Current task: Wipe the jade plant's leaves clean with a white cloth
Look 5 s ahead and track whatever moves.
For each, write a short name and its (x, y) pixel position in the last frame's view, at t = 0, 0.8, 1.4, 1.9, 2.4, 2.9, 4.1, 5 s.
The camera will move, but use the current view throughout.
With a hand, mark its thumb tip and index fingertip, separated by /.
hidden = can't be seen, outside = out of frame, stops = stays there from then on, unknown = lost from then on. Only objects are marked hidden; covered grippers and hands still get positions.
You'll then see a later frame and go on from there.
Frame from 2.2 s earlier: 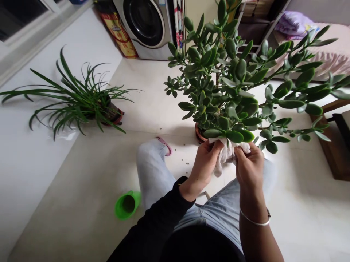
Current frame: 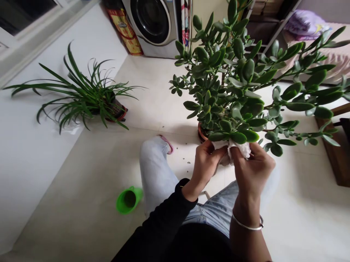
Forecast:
white cloth: (231, 150) (231, 152) (230, 154) (220, 147) (234, 149) (234, 150) (234, 152) (220, 148)
left hand: (232, 145)/(226, 148) (231, 157)/(227, 150) (227, 156)/(220, 152) (205, 145)/(198, 136) (231, 138)/(223, 135) (232, 137)/(227, 138) (226, 137)/(224, 141) (186, 137)/(188, 136)
right hand: (233, 148)/(240, 157) (238, 154)/(236, 153) (236, 155)/(236, 152) (238, 152)/(240, 155) (237, 153)/(240, 158) (239, 154)/(242, 157) (240, 153)/(242, 157) (242, 152)/(247, 156)

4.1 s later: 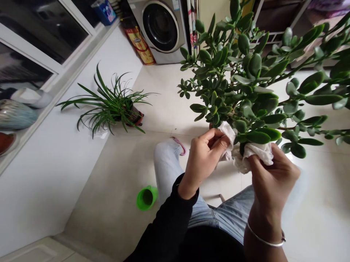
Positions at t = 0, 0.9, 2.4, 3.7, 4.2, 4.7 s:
white cloth: (241, 153) (226, 149) (244, 152) (242, 159) (244, 160) (260, 147)
left hand: (231, 137)/(230, 142) (192, 139)/(195, 138) (236, 137)/(238, 137) (226, 137)/(227, 135) (203, 143)/(205, 146) (239, 151)/(235, 147)
right hand: (249, 154)/(252, 158) (251, 153)/(256, 157) (247, 154)/(253, 152) (255, 150)/(260, 158) (282, 155)/(272, 165) (273, 137)/(275, 140)

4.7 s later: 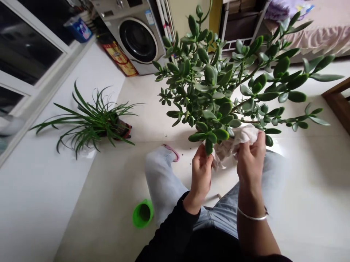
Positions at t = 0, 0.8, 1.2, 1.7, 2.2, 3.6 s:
white cloth: (232, 143) (230, 136) (231, 137) (231, 139) (230, 145) (223, 135)
left hand: (214, 150)/(213, 147) (216, 137)/(213, 133) (215, 139)/(214, 137) (217, 136)/(214, 137) (217, 146)/(212, 142) (214, 129)/(207, 129)
right hand: (240, 133)/(244, 135) (228, 132)/(235, 128) (230, 132)/(235, 132) (231, 145)/(237, 140) (237, 138)/(238, 141) (219, 130)/(221, 128)

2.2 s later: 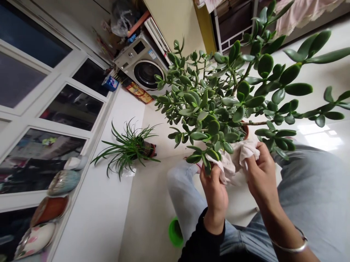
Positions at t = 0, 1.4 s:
white cloth: (234, 159) (224, 148)
left hand: (219, 162)/(215, 158) (213, 145)/(209, 144)
right hand: (241, 149)/(244, 152) (216, 147)/(220, 142)

